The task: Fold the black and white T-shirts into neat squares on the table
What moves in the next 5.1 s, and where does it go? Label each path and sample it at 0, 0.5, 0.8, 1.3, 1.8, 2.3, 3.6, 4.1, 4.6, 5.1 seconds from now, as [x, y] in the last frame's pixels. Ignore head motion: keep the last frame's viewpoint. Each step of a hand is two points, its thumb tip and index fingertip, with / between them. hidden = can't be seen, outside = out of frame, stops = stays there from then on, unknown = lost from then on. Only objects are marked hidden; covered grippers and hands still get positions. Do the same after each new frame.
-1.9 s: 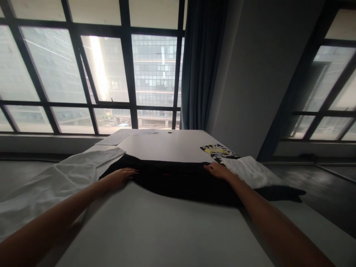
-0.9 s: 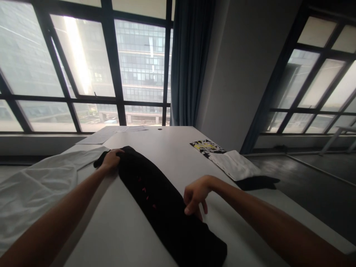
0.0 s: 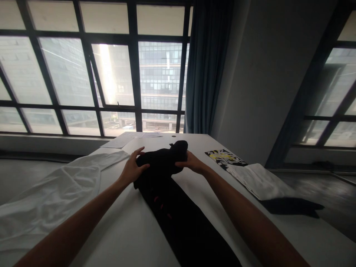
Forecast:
black T-shirt with red lettering: [171, 202] [172, 176] [182, 187] [184, 188] [180, 193] [173, 199] [176, 203] [176, 205] [174, 212] [172, 212]
left hand: [149, 164]/[145, 149] [155, 125]/[155, 120] [164, 160]/[158, 154] [169, 199]/[168, 181] [153, 201]/[162, 196] [151, 219]/[157, 202] [152, 235]/[162, 229] [147, 255]/[163, 256] outside/[173, 251] [171, 260]/[179, 253]
right hand: [176, 165]/[172, 152] [180, 121]/[183, 111] [176, 154]/[181, 149] [195, 182]/[199, 174] [201, 204]/[197, 179] [208, 227]/[198, 217] [206, 216]/[200, 209] [221, 241]/[209, 222] [202, 251]/[201, 235] [186, 253]/[188, 249]

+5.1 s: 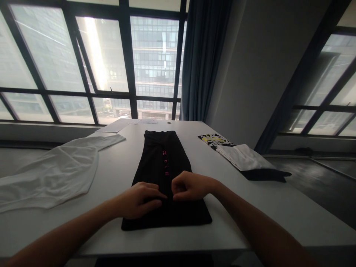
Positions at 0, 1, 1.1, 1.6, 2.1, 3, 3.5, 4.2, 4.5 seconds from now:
black T-shirt with red lettering: [164, 174] [165, 174] [165, 174] [164, 169] [162, 159] [162, 161] [163, 160] [165, 166] [166, 161]
left hand: [161, 204]/[169, 202] [134, 199]/[142, 198] [137, 197]/[143, 197] [135, 177]/[139, 179] [139, 169]/[140, 158] [150, 166]/[150, 156] [133, 170]/[140, 164] [132, 172]/[136, 173] [134, 151]/[138, 150]
right hand: [175, 202]/[176, 200] [197, 192]/[183, 183] [195, 190]/[187, 188] [189, 174]/[186, 173] [185, 168]/[181, 161] [173, 166]/[175, 157] [197, 169]/[186, 161] [199, 171]/[193, 173] [193, 152]/[192, 154]

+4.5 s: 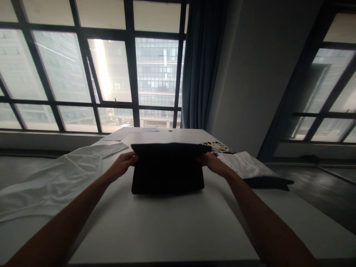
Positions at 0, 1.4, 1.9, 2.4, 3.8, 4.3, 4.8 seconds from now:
black T-shirt with red lettering: [168, 168] [165, 169] [164, 169] [165, 164] hidden [210, 141] [210, 141]
white T-shirt: [64, 178] [64, 178] [64, 178] [64, 178] [64, 178] [64, 178] [93, 174]
left hand: [138, 158]/[142, 157] [160, 161]/[156, 157] [155, 164]/[153, 160] [148, 166]/[148, 161] [143, 172]/[143, 169] [114, 160]/[104, 158] unknown
right hand: [195, 160]/[193, 162] [169, 162]/[173, 156] [173, 162]/[177, 158] [177, 156]/[178, 163] unknown

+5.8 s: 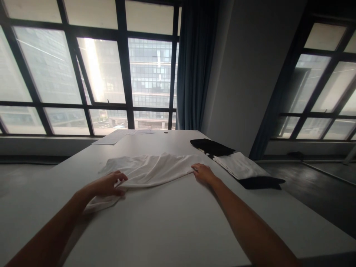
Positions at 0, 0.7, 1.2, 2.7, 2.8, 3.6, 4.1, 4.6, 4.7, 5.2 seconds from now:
white T-shirt: [147, 171] [155, 167] [159, 168] [161, 169] [160, 169] [159, 177] [168, 174] [158, 171] [158, 168] [162, 165]
left hand: [124, 193]/[127, 181] [118, 185]/[122, 182] [114, 167]/[111, 170] [108, 156]/[109, 158] [109, 155]/[110, 156] unknown
right hand: [193, 172]/[191, 168] [206, 154]/[205, 155] [211, 173]/[209, 168] [217, 147]/[215, 151] [215, 148]/[213, 151] [203, 170]/[202, 166] [151, 191]/[152, 166] [157, 143]/[157, 144] [161, 138]/[162, 140] [184, 132]/[184, 136]

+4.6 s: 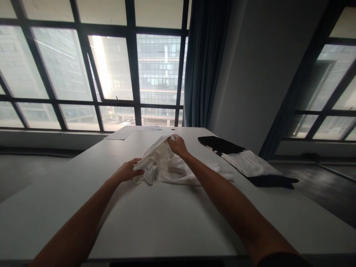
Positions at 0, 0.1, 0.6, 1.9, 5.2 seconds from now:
white T-shirt: [170, 165] [170, 162] [174, 159] [168, 151] [162, 192]
left hand: [143, 171]/[141, 161] [138, 168]/[138, 166] [131, 157]/[128, 162] [127, 128]/[122, 118] [130, 173]/[130, 163]
right hand: [168, 138]/[168, 140] [173, 134]/[173, 136] [195, 129]/[195, 132] [209, 125]/[211, 123] [188, 170]/[191, 163]

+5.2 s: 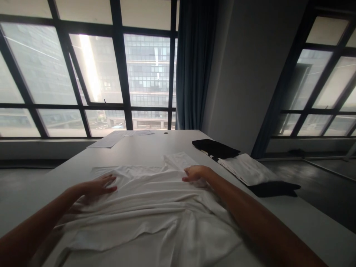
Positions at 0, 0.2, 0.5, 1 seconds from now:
white T-shirt: [153, 211] [152, 201] [153, 183] [155, 181]
left hand: [114, 191]/[114, 177] [116, 185]/[117, 170] [127, 162]/[125, 158] [126, 160]/[124, 157]
right hand: [183, 182]/[185, 172] [178, 175]/[182, 164] [175, 157]/[180, 151] [172, 162]/[179, 157]

